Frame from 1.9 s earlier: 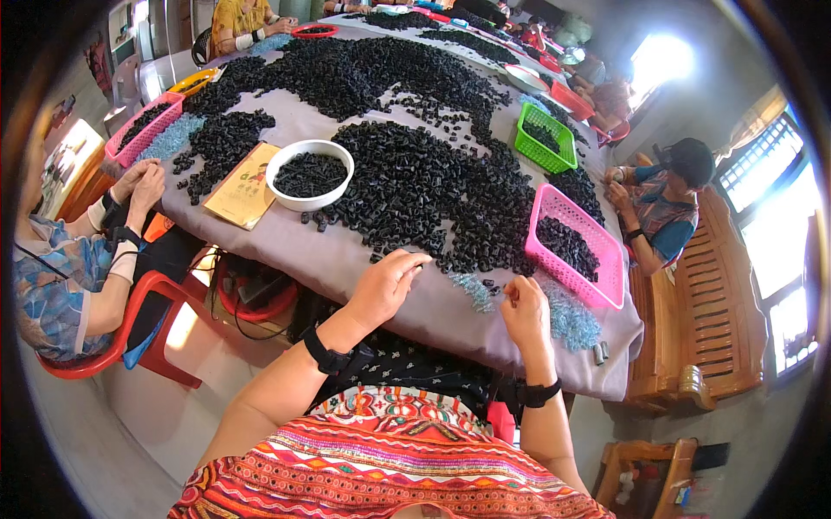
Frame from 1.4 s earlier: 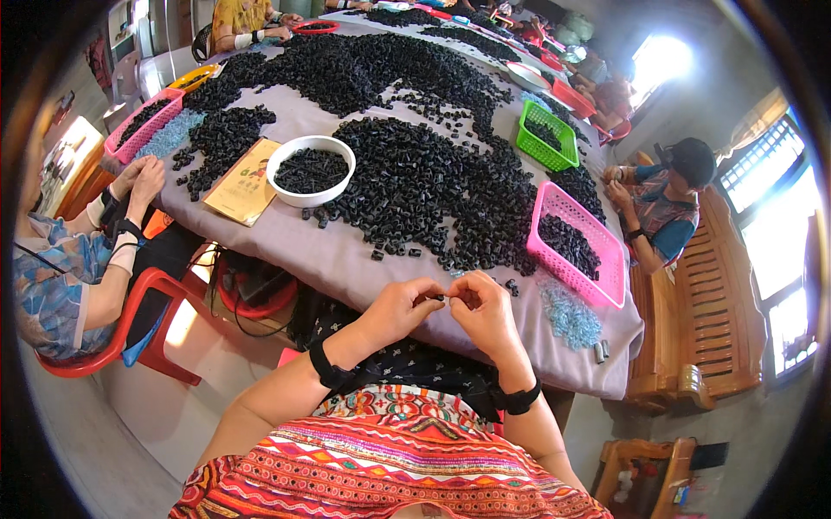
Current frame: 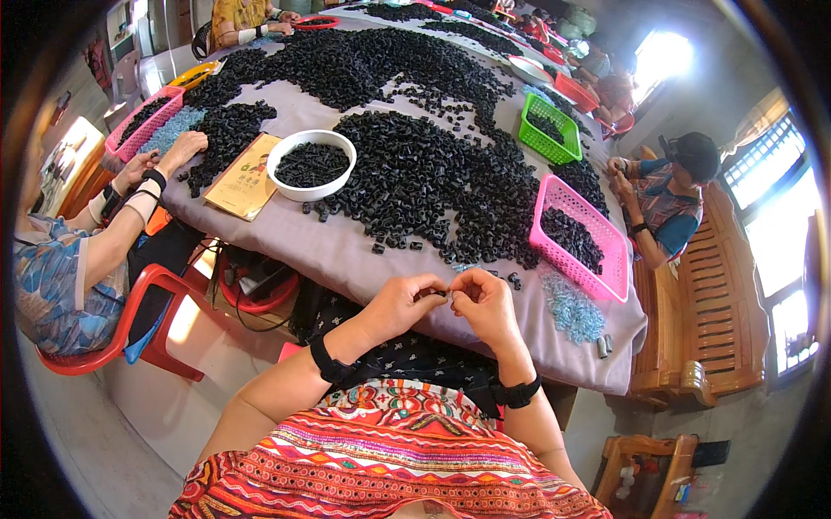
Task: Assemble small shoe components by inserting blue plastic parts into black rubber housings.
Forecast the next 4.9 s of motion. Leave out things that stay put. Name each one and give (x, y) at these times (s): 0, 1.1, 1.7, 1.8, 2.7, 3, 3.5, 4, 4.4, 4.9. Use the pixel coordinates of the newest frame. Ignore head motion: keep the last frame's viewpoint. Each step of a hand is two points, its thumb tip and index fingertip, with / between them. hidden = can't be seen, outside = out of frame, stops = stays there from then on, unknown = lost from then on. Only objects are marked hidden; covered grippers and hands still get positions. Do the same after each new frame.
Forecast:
small black rubber housing: (440, 293) (445, 290) (440, 290) (440, 292) (427, 271) (421, 259) (422, 263) (426, 266) (434, 272) (436, 276)
left hand: (442, 301)/(444, 293) (444, 294)/(448, 294) (443, 299)/(445, 300) (443, 300)/(446, 302) (430, 279)/(432, 279) (420, 261)/(422, 259) (425, 267)/(425, 264) (428, 269)/(432, 268) (434, 281)/(438, 278) (437, 285)/(441, 282)
right hand: (455, 294)/(453, 291) (451, 283)/(450, 280) (449, 290)/(447, 285) (449, 291)/(447, 286) (471, 264)/(470, 258) (456, 244)/(458, 243) (455, 243)/(454, 243) (437, 263)/(433, 254) (446, 269)/(438, 262) (445, 274)/(440, 268)

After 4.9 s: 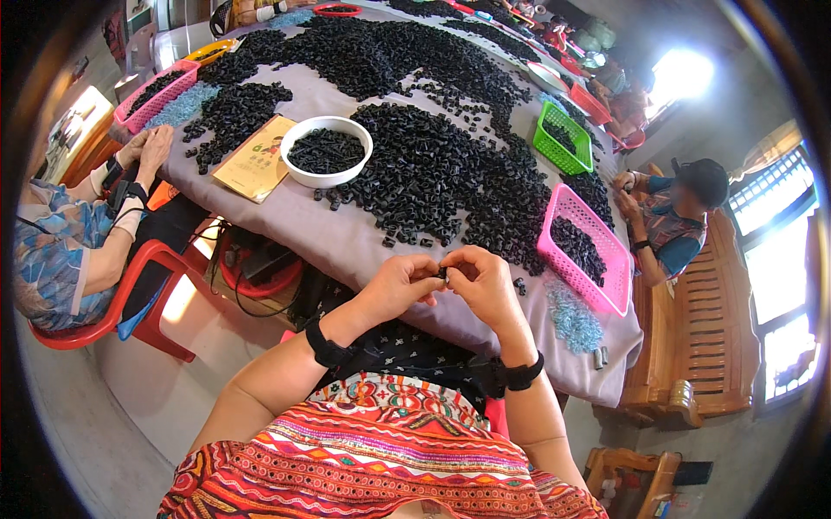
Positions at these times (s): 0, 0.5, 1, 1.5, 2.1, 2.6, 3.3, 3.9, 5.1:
left hand: (441, 281)/(445, 279) (441, 279)/(445, 277) (442, 278)/(448, 275) (444, 274)/(448, 274) (442, 276)/(445, 277) (437, 272)/(441, 272) (435, 266)/(442, 271) (430, 261)/(440, 265) (444, 283)/(444, 301)
right hand: (451, 271)/(446, 265) (454, 267)/(450, 260) (453, 267)/(449, 261) (451, 261)/(448, 253) (449, 265)/(446, 251) (442, 272)/(440, 257) (431, 275)/(434, 254) (423, 276)/(435, 261) (434, 296)/(451, 292)

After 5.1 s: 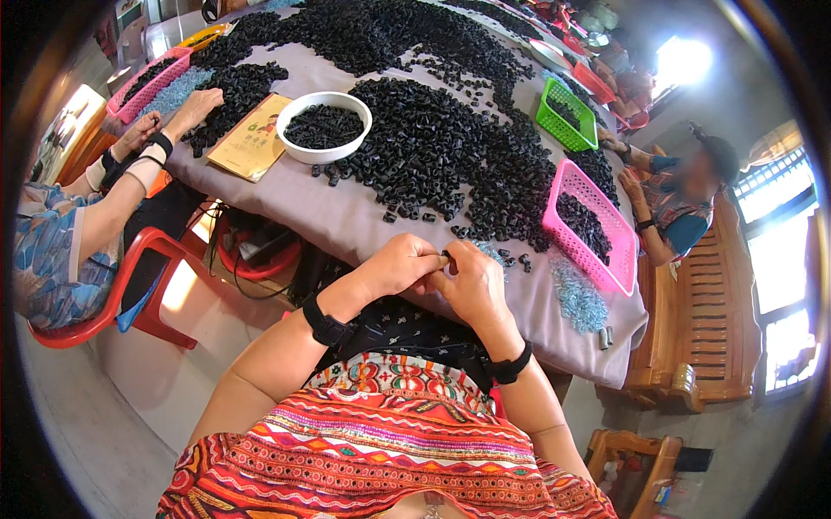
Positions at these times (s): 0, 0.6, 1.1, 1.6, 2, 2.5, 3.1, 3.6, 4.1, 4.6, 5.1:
small black rubber housing: (445, 256) (569, 211) hidden hidden hidden hidden hidden hidden hidden hidden hidden
small black rubber housing: hidden hidden hidden (420, 223) (421, 215) (421, 228) (454, 260) (448, 246) (453, 261) (440, 232) (440, 230)
left hand: (445, 257)/(445, 275) (442, 246)/(440, 264) (429, 234)/(431, 226) (418, 227)/(415, 220) (420, 218)/(417, 213) (416, 229)/(419, 223) (453, 269)/(455, 262) (447, 254)/(451, 246) (453, 264)/(454, 263) (439, 235)/(439, 233) (437, 234)/(440, 230)
right hand: (435, 270)/(452, 265) (557, 213)/(569, 208) (537, 265)/(540, 260) (514, 275)/(517, 268) (519, 281)/(523, 275) (517, 286)/(519, 278) (466, 258)/(466, 253) (463, 268)/(463, 266) (463, 259)/(463, 258) (469, 223)/(469, 217) (454, 232)/(454, 226)

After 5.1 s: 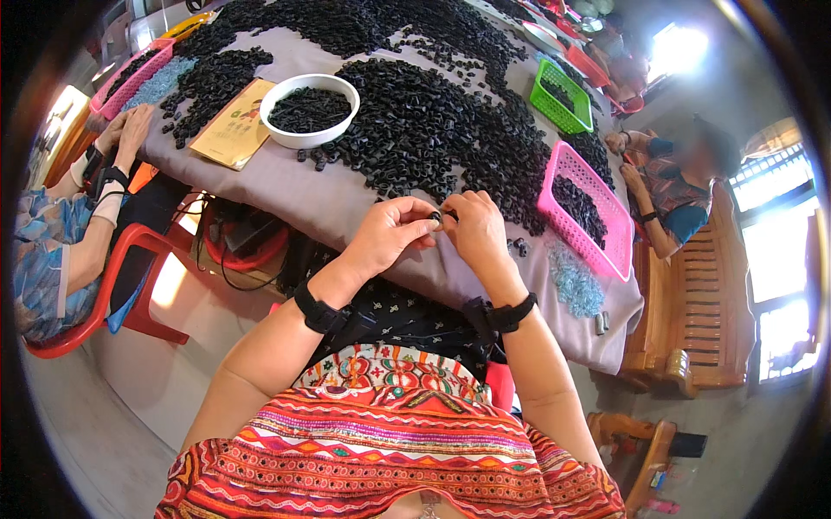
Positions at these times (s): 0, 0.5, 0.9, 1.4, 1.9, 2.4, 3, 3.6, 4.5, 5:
small black rubber housing: hidden hidden hidden hidden hidden hidden hidden hidden (386, 199) (438, 224)
left hand: (431, 222)/(435, 217) (435, 227)/(437, 223) (435, 234)/(439, 229) (431, 224)/(434, 228) (437, 228)/(436, 237) (439, 228)/(430, 244) (429, 229)/(422, 249) (423, 216)/(422, 234) (383, 205)/(384, 197) (441, 230)/(436, 221)
right hand: (449, 218)/(449, 212) (461, 217)/(459, 204) (451, 226)/(447, 215) (434, 237)/(443, 213) (430, 240)/(445, 231) (423, 244)/(441, 235) (422, 240)/(435, 236) (429, 234)/(441, 228) (522, 259)/(531, 252) (519, 259)/(523, 250)

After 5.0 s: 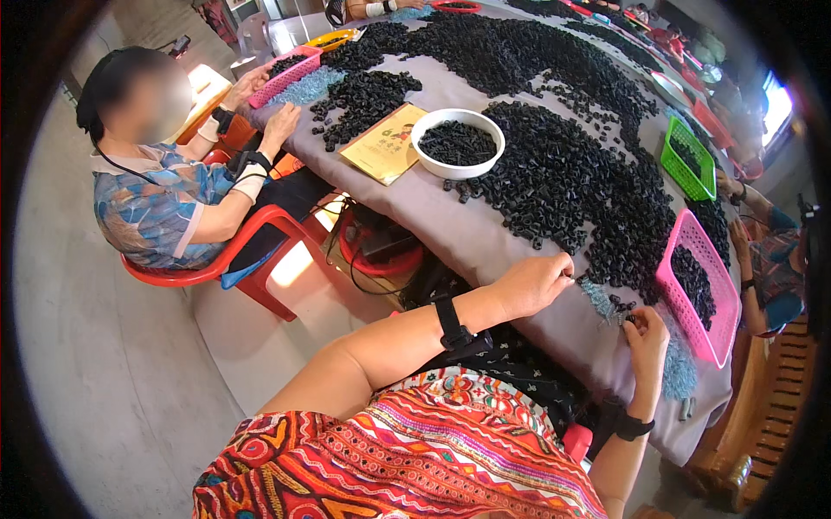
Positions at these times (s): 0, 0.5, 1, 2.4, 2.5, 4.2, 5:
small black rubber housing: (567, 274) (574, 284) (567, 291) hidden hidden (559, 286) (566, 291)
left hand: (569, 280)/(566, 271) (573, 290)/(570, 280) (563, 299)/(566, 292) (557, 291)/(557, 288) (556, 290)/(557, 287) (558, 289)/(557, 286) (563, 297)/(566, 292)
right hand: (632, 323)/(637, 315) (648, 317)/(652, 316) (590, 300)/(592, 299) (555, 317)/(562, 282) (555, 317)/(563, 282) (623, 291)/(624, 285) (577, 293)/(573, 281)

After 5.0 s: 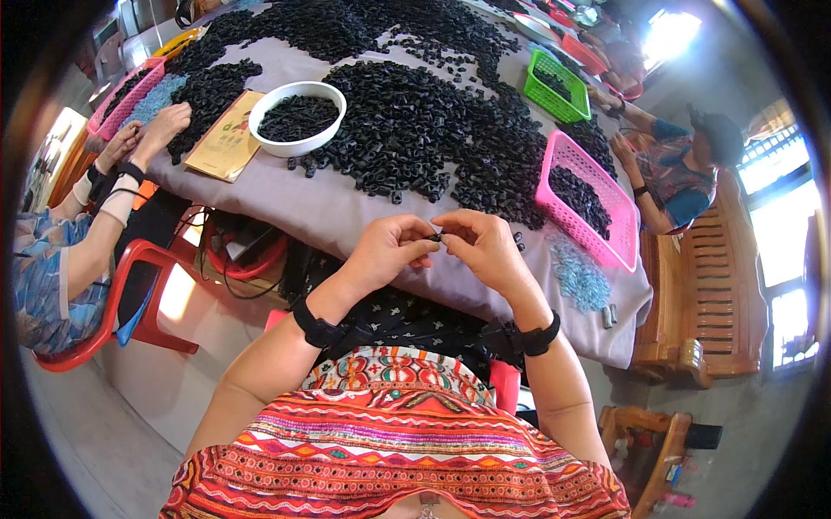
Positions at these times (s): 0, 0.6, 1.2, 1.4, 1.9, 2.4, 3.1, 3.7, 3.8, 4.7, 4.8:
small black rubber housing: (435, 237) (436, 234) (434, 221) (440, 223) (513, 206) (573, 195) hidden hidden hidden hidden hidden
small black rubber housing: hidden hidden hidden hidden hidden hidden (446, 215) (431, 220) (430, 220) (432, 230) (430, 232)
left hand: (433, 245)/(436, 238) (431, 237)/(435, 237) (433, 222)/(435, 226) (439, 226)/(434, 239) (445, 225)/(442, 243) (443, 237)/(438, 244) (445, 220)/(443, 208) (431, 222)/(437, 217) (430, 222)/(437, 217) (431, 235)/(438, 228) (433, 236)/(439, 229)
right hand: (447, 237)/(439, 225) (443, 236)/(436, 214) (424, 238)/(439, 227) (427, 240)/(445, 230) (432, 238)/(447, 234) (556, 191)/(563, 187) (508, 237)/(508, 230) (505, 225)/(509, 220) (506, 228)/(510, 223) (474, 265)/(475, 256) (473, 263)/(473, 253)

